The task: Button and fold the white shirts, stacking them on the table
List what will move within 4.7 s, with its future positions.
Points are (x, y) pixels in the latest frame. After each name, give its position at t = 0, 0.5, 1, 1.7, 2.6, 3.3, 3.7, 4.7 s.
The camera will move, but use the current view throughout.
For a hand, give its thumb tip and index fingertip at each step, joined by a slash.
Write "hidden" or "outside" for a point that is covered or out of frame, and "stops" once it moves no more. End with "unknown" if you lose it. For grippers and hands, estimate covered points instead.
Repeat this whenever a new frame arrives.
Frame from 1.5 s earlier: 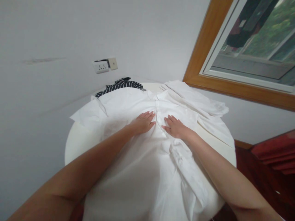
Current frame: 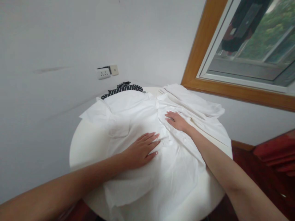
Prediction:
left hand: (156, 154)/(161, 143) (149, 143)/(160, 140) (162, 174)/(161, 156) (160, 169)/(160, 161) unknown
right hand: (167, 119)/(164, 116) (175, 136)/(180, 138) (166, 132)/(168, 135) (182, 144)/(186, 144) (162, 132)/(166, 133) (170, 132)/(168, 132) (168, 132)/(165, 130) (164, 129)/(163, 130)

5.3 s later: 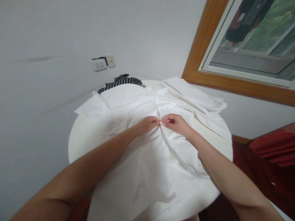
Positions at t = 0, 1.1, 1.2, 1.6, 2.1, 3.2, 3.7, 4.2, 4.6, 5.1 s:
white button-up shirt: (151, 140) (151, 139) (151, 139) (150, 139) (150, 139) (152, 134) stops
left hand: (160, 123)/(160, 126) (160, 121)/(159, 125) (160, 121)/(159, 125) (158, 121)/(158, 122) (156, 137)/(154, 125) (163, 134)/(161, 135) (162, 139)/(161, 138) stops
right hand: (163, 124)/(162, 124) (163, 121)/(165, 124) (163, 121)/(165, 125) (162, 119)/(164, 125) (167, 126)/(170, 117) (166, 146)/(171, 141) (176, 142)/(174, 143) (171, 144)/(173, 143) (169, 136)/(171, 136) (166, 136)/(166, 136)

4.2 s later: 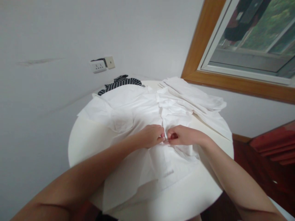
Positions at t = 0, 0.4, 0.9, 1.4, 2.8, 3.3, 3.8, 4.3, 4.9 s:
left hand: (163, 139)/(161, 139) (164, 139)/(158, 141) (163, 139)/(160, 140) (164, 139)/(159, 142) (162, 138)/(156, 140) (161, 140)/(156, 140) (154, 122)/(155, 122) (155, 122)/(155, 114) (156, 122)/(155, 114)
right hand: (171, 144)/(174, 143) (170, 136)/(171, 136) (166, 136)/(166, 136) (169, 140)/(165, 140) (162, 135)/(166, 139) (163, 136)/(166, 140) (189, 117)/(189, 121) (183, 117)/(180, 119) (180, 112)/(178, 103)

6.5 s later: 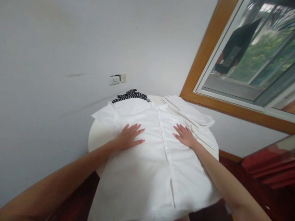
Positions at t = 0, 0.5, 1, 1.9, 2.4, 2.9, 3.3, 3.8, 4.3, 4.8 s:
white button-up shirt: (157, 153) (156, 153) (155, 156) (153, 158) (154, 155) (154, 159) (155, 156) (154, 155) (154, 156) (154, 159)
left hand: (143, 140)/(144, 129) (151, 127)/(152, 123) (155, 135)/(155, 126) (157, 125)/(154, 119) (157, 119)/(156, 114) (159, 118)/(156, 113) (158, 116)/(158, 113) (157, 116)/(157, 112) (155, 115)/(156, 115) (158, 123)/(157, 118)
right hand: (174, 135)/(174, 127) (170, 124)/(169, 121) (165, 131)/(168, 125) (163, 128)/(166, 124) (165, 119)/(164, 119) (163, 118)/(165, 116) (161, 116)/(163, 113) (164, 117)/(167, 114) (167, 116)/(167, 115) (161, 121)/(163, 117)

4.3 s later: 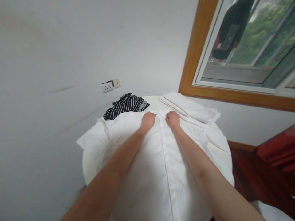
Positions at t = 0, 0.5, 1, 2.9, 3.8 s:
white button-up shirt: (159, 162) (160, 165) (161, 166) (165, 167) (161, 168)
left hand: (154, 117)/(155, 117) (158, 126)/(157, 120) (151, 126)/(151, 121) (166, 126)/(162, 132) (124, 118)/(120, 110)
right hand: (167, 116)/(167, 115) (161, 123)/(163, 117) (167, 124)/(167, 119) (167, 119)/(163, 128) (164, 133)/(166, 136)

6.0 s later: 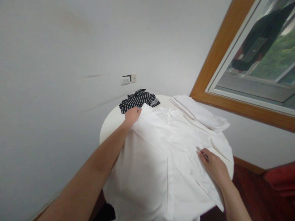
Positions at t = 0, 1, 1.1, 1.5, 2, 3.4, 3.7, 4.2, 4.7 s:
left hand: (141, 109)/(138, 111) (145, 110)/(137, 112) (145, 114)/(136, 114) (138, 114)/(135, 115) (154, 128)/(156, 122) (167, 139)/(169, 128) stops
right hand: (199, 153)/(200, 156) (196, 151)/(197, 152) (196, 151)/(196, 152) (197, 150)/(196, 151) (195, 150)/(196, 147) (176, 157)/(174, 144) (187, 167)/(183, 153) (226, 135)/(220, 133) (225, 141)/(224, 138)

